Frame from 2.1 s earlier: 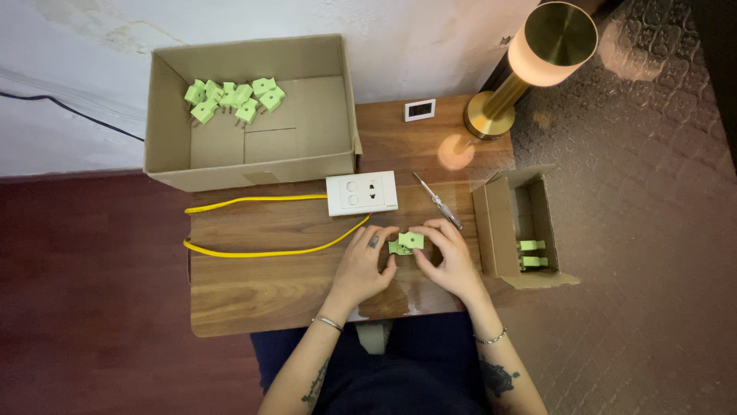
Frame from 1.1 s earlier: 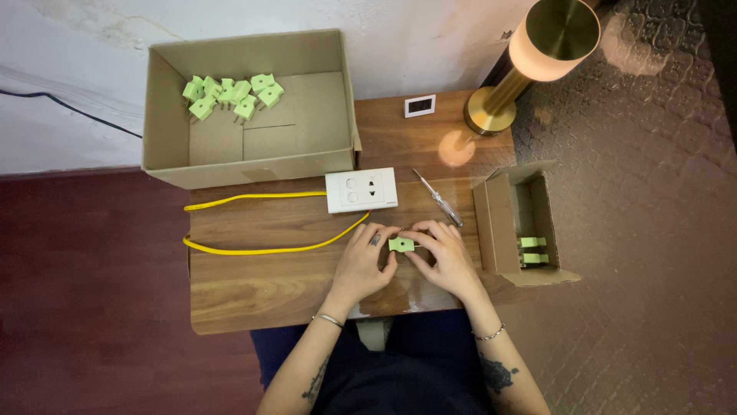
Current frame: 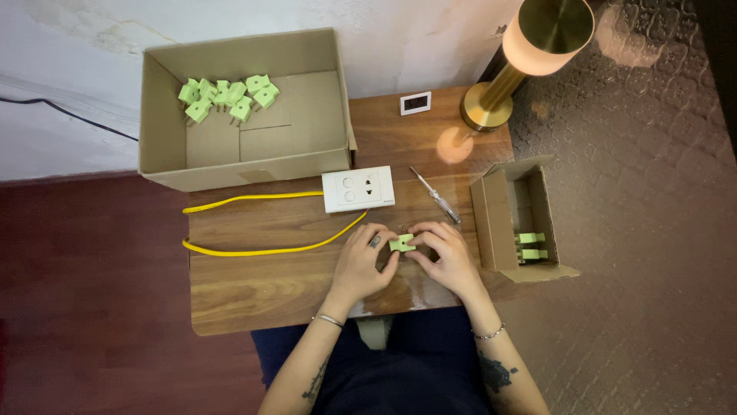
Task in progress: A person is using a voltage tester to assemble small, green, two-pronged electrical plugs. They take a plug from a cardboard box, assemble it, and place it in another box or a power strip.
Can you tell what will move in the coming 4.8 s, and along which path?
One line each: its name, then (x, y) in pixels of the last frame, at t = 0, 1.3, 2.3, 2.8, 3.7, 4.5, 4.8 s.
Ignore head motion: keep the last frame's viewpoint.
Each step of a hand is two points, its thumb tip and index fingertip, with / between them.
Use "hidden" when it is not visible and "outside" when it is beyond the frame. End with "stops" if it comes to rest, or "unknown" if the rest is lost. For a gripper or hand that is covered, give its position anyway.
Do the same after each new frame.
green two-pronged plug: (402, 243) (402, 242) (408, 241) (406, 241) (406, 243) (392, 225) (393, 225)
left hand: (396, 255)/(396, 240) (383, 237)/(383, 235) (402, 246)/(400, 242) (403, 251)/(400, 244) (393, 252)/(402, 244) (389, 235)/(389, 229) (390, 237)/(390, 230)
right hand: (407, 252)/(412, 246) (406, 250)/(411, 245) (407, 250)/(407, 234) (408, 250)/(407, 234) (406, 252)/(409, 230) (402, 237)/(408, 229) (408, 233)/(409, 228)

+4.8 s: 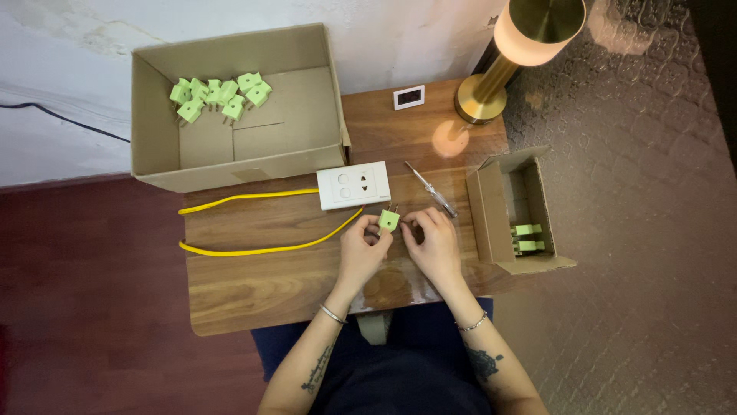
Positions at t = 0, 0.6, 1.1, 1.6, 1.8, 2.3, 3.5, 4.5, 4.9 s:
voltage tester screwdriver: (431, 190) (431, 190) (431, 190) (429, 188) (432, 191) (437, 228) (420, 239) stops
right hand: (404, 227)/(405, 223) (413, 222)/(413, 221) (398, 228)/(402, 227) (426, 211)/(436, 198) (435, 213)/(445, 205) (447, 239)/(450, 232) (425, 249)/(426, 245) (420, 247)/(419, 224) (424, 243)/(422, 223)

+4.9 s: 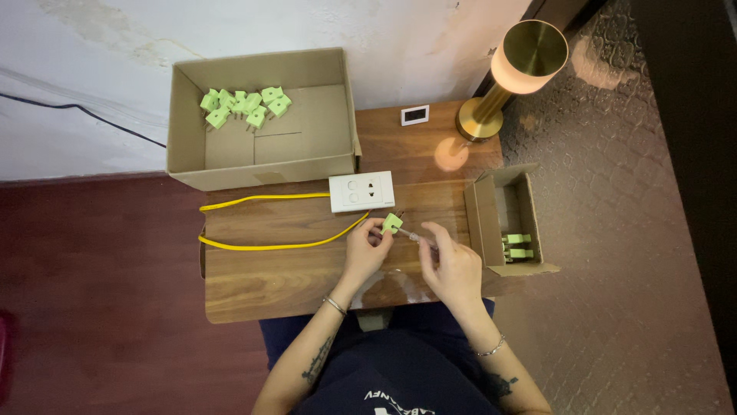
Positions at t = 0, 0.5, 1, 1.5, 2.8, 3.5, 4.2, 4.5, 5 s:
right hand: (424, 244)/(423, 226) (423, 249)/(420, 233) (421, 246)/(423, 235) (421, 249)/(421, 241) (418, 244)/(422, 240) (421, 243)/(427, 242) (422, 245)/(423, 233) (424, 246)/(425, 238) (425, 247)/(424, 240)

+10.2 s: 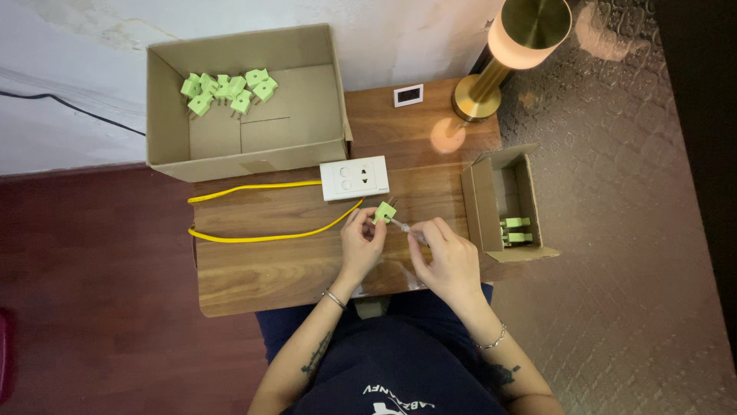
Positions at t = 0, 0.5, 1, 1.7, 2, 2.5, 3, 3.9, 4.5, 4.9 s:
green two-pronged plug: (385, 212) (384, 213) (383, 213) (384, 212) (384, 211) (385, 217) (431, 217) (484, 222) (511, 225) hidden
voltage tester screwdriver: (410, 231) (410, 230) (411, 229) (414, 228) (428, 225) (420, 198) (419, 194) (418, 200) (421, 200) (409, 186)
left hand: (380, 221)/(380, 213) (379, 221)/(379, 214) (380, 222)/(379, 215) (380, 222)/(379, 213) (382, 216)/(380, 213) (386, 221)/(381, 218) (431, 226)/(426, 210) (494, 218)/(499, 221) (495, 220)/(496, 226) (492, 193)/(484, 199)
right hand: (413, 239)/(413, 237) (412, 236)/(414, 235) (411, 231)/(418, 233) (415, 227)/(424, 234) (435, 228)/(438, 230) (422, 211)/(430, 213) (428, 206)/(433, 203) (429, 203)/(432, 200) (434, 202)/(435, 201) (454, 198)/(450, 202)

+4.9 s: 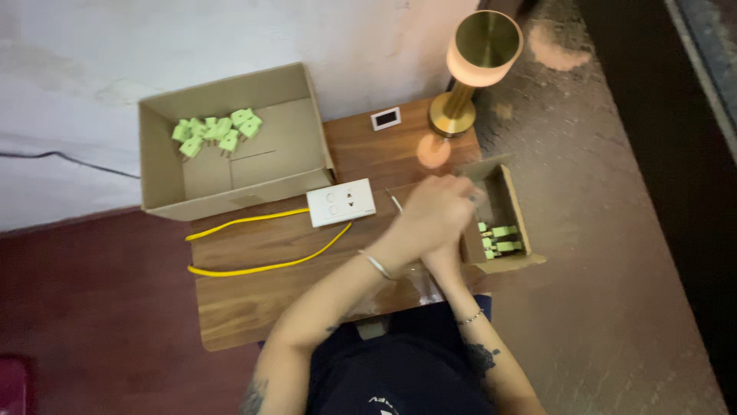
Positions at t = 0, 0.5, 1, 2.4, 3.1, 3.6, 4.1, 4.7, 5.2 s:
voltage tester screwdriver: (398, 205) (406, 214) (404, 217) (403, 217) (403, 217) (404, 218) (395, 228) (380, 228) (373, 229)
green two-pronged plug: (221, 128) hidden hidden (378, 238) (376, 241) stops
left hand: (469, 207)/(463, 213) (242, 130)/(241, 124) (226, 128)/(221, 123) (371, 249)/(376, 244) (380, 248)/(371, 235) stops
right hand: (442, 213)/(440, 217) (420, 218)/(420, 218) (418, 222)/(418, 221) (416, 224)/(416, 223) (411, 228)/(414, 225) (407, 231)/(415, 228) (385, 232)/(391, 224) (371, 229)/(377, 227) (367, 235)/(369, 228)

